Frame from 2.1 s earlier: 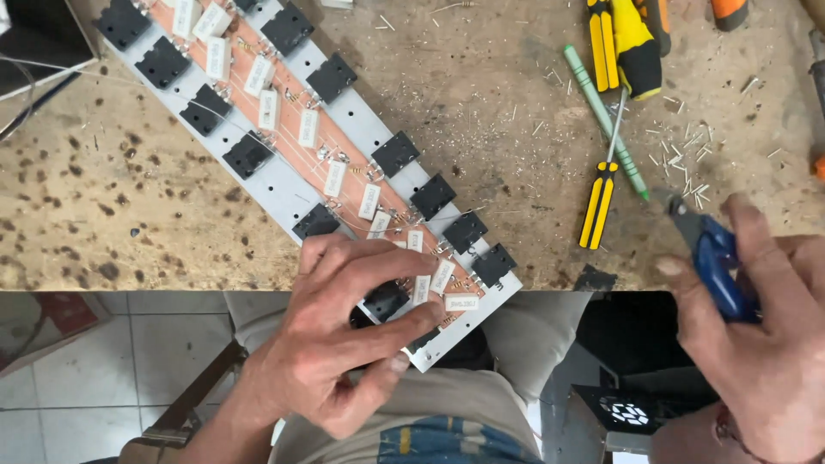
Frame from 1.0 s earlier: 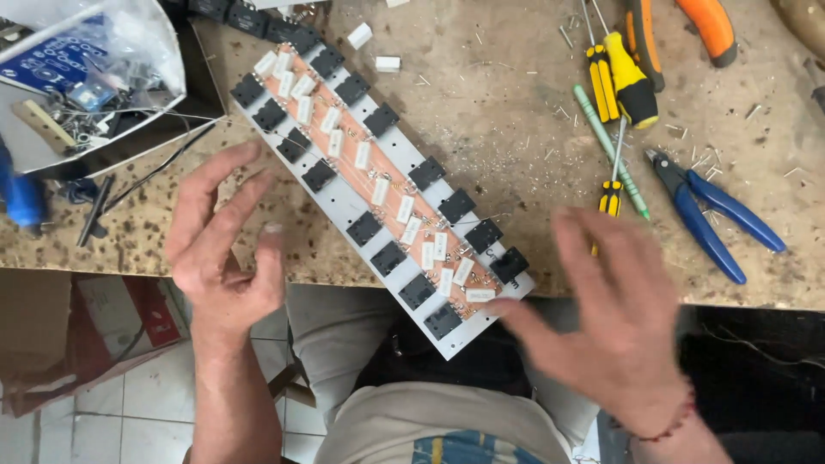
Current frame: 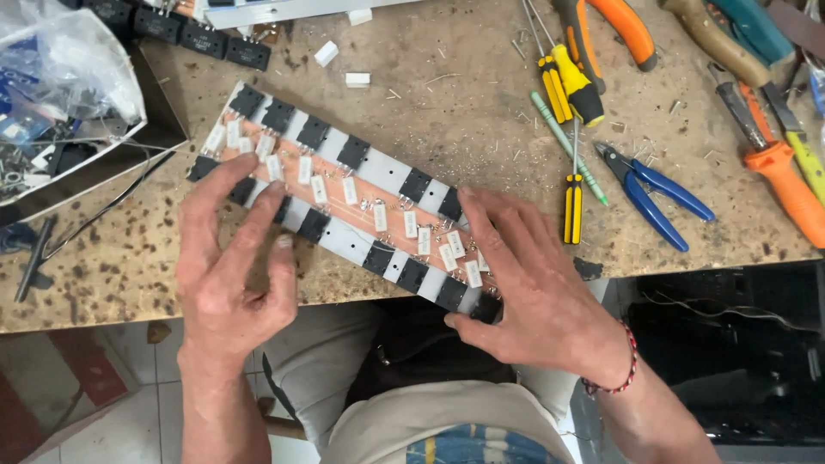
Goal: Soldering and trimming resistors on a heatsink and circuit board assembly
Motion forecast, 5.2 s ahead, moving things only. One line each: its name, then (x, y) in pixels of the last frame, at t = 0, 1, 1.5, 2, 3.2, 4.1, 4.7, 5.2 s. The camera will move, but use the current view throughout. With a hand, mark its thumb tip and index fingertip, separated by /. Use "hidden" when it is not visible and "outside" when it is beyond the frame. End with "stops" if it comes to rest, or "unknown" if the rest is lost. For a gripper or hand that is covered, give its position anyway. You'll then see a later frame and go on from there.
circuit board on flat aluminium heatsink: (351, 206) (366, 228) (360, 228) stops
left hand: (278, 235)/(280, 189) (227, 243)/(203, 206) (376, 250)/(367, 224) (462, 244)/(482, 213) (463, 253)/(480, 217) (457, 244)/(480, 207) (459, 247)/(470, 218) (423, 221)/(448, 219)
right hand: (450, 319)/(462, 196) (504, 286)/(489, 143) (524, 249)/(530, 192) (547, 216)/(521, 201) (580, 215)/(576, 200) (712, 240)/(705, 231) outside (781, 189)/(805, 164)

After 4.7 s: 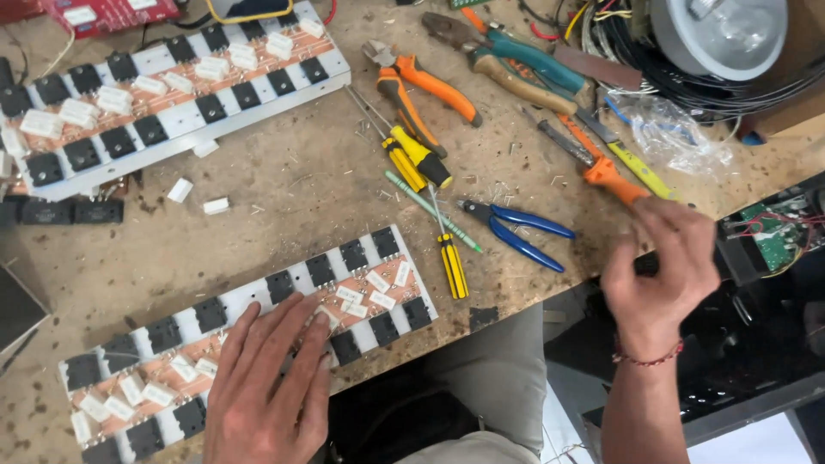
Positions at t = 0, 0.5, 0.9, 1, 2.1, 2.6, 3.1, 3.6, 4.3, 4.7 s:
orange soldering iron: (603, 174) (601, 175) (612, 263) (618, 304) (541, 352) (543, 366) (529, 368) (515, 366) (497, 365) (478, 372)
thin solder wire: (69, 346) (75, 339) (71, 337) (71, 335) (105, 282) (92, 283) (92, 286) (79, 289) stops
left hand: (326, 356)/(329, 324) (289, 338)/(308, 331) (323, 333)/(321, 327) (296, 330)/(320, 318) (318, 310)/(318, 314) (310, 308)/(314, 314) (309, 315)/(321, 317) stops
right hand: (644, 227)/(634, 212) (616, 194)/(622, 171) unknown

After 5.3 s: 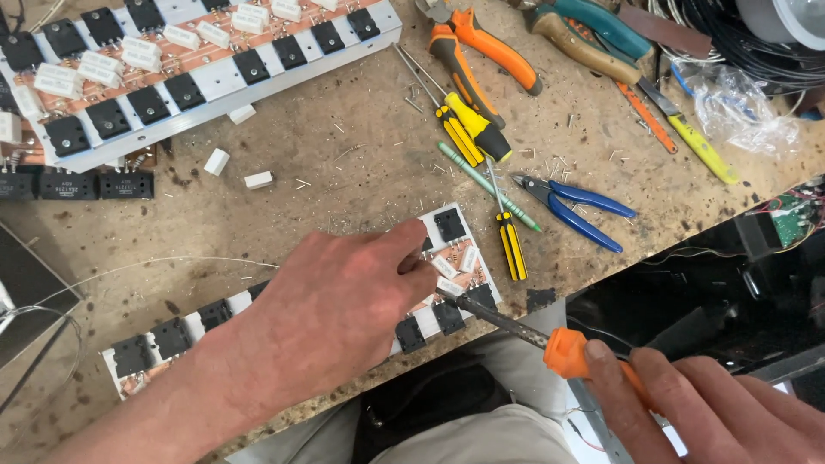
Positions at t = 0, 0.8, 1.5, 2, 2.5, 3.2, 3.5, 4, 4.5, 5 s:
orange soldering iron: (567, 353) (708, 307) (659, 148) stops
thin solder wire: (168, 259) (86, 188) (155, 155) stops
small resistor with wire leads: hidden hidden hidden hidden (433, 144) (507, 371) (513, 382) (502, 408) (502, 401) (513, 406)
left hand: (378, 294)/(395, 292) (297, 230)/(341, 239) (309, 199)/(309, 164) (350, 145)/(367, 147) (421, 187)/(437, 138) (492, 375)/(477, 330) (501, 393)/(480, 340) (501, 413)/(485, 366) (503, 410)/(495, 379) (504, 406)/(500, 366)
right hand: (630, 383)/(592, 337) (730, 383)/(754, 294) (668, 163)/(680, 144) (657, 165)/(685, 143) (677, 197)/(695, 181) (526, 365)/(520, 362) (531, 375)/(525, 371) (515, 400)/(508, 392) (517, 398)/(507, 400) (570, 248)/(593, 206)

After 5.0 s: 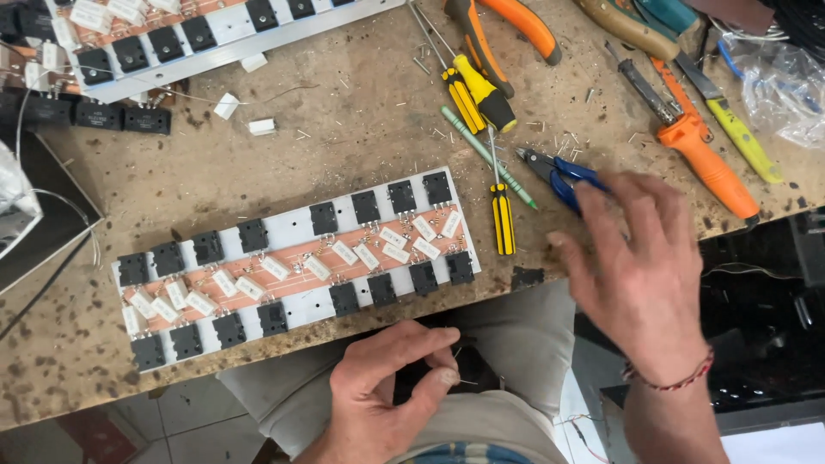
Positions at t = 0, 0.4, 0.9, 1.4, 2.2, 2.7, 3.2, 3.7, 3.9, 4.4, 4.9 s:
blue flush cutters: (565, 178) (564, 180) (524, 363) (472, 374) (466, 371) (528, 332) (580, 183) stops
small resistor with wire leads: (456, 369) (437, 358) (433, 341) (432, 354) (426, 347) (432, 355) (430, 325) (433, 319) (436, 343) (440, 346) (428, 338)
left hand: (450, 368)/(450, 328) (424, 352)/(417, 316) (430, 350)/(420, 314) (423, 363)/(403, 320) (413, 360)/(397, 316) (425, 365)/(401, 319) (425, 336)/(389, 292) (428, 331)/(388, 280) (422, 338)/(405, 285) (425, 333)/(396, 285) (414, 333)/(401, 285)
right hand: (556, 227)/(584, 183) (571, 204)/(589, 162) (507, 375)/(514, 378) (460, 394)/(439, 366) (453, 385)/(445, 380) (500, 346)/(531, 346) (564, 208)/(610, 198) (440, 334)/(445, 332) (438, 355)/(449, 353) (438, 358)/(453, 340) (439, 338)/(441, 335)

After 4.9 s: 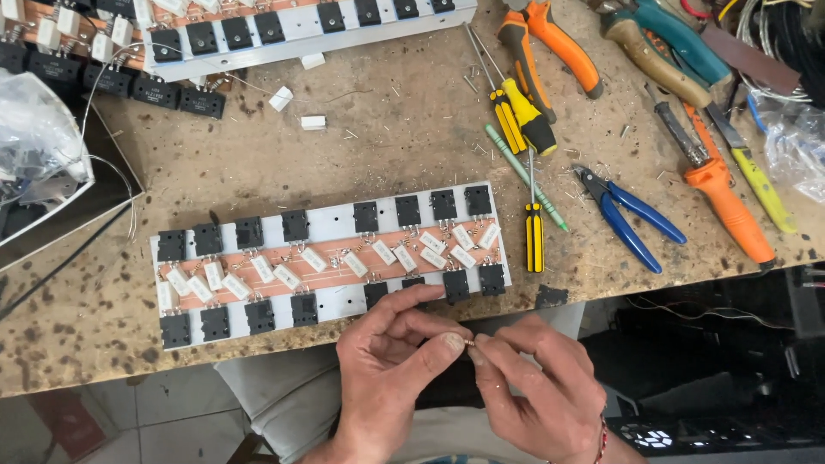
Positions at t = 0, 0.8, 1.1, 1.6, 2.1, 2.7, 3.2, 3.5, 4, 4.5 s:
blue flush cutters: (624, 213) (633, 205) (560, 296) (520, 310) (494, 316) (490, 333) (600, 200) (611, 211) stops
small yellow and black screwdriver: (532, 219) (532, 219) (532, 219) (532, 219) (532, 219) (532, 219) (532, 219) (540, 223) (550, 315) (545, 328)
left hand: (457, 337)/(442, 289) (411, 342)/(446, 304) (419, 327)/(449, 285) (427, 307)/(438, 272) (419, 300)/(426, 270) (426, 343)/(456, 286) (415, 337)/(452, 292) (429, 342)/(457, 287) (429, 342)/(457, 289) (432, 352)/(457, 291)
right hand: (481, 344)/(484, 342) (651, 224)/(659, 235) (554, 330)/(565, 305) (507, 341)/(552, 334) (471, 343)/(522, 344) (519, 369)/(453, 383) (574, 213)/(618, 215) (525, 231)/(547, 214) (596, 334)/(541, 281) (512, 347)/(533, 310)

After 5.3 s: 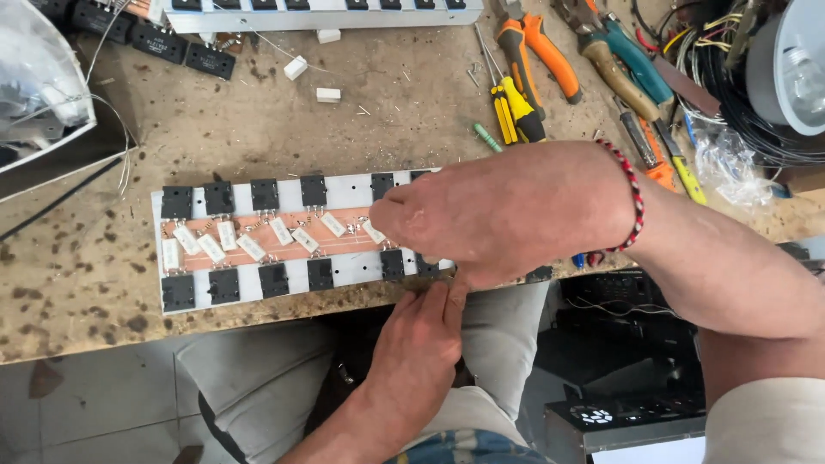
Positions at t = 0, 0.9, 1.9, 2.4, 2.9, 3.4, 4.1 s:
small yellow and black screwdriver: hidden (359, 272) (408, 262) (429, 257) (484, 284) (611, 136) (583, 259)
left hand: (427, 337)/(462, 269) (429, 334)/(453, 291) (447, 326)/(454, 281) unknown
right hand: (461, 269)/(434, 245) (415, 269)/(382, 260) (353, 287)/(375, 284) (388, 312)/(367, 306) (397, 360)/(420, 340) (669, 112)/(662, 99) (587, 266)/(586, 242)

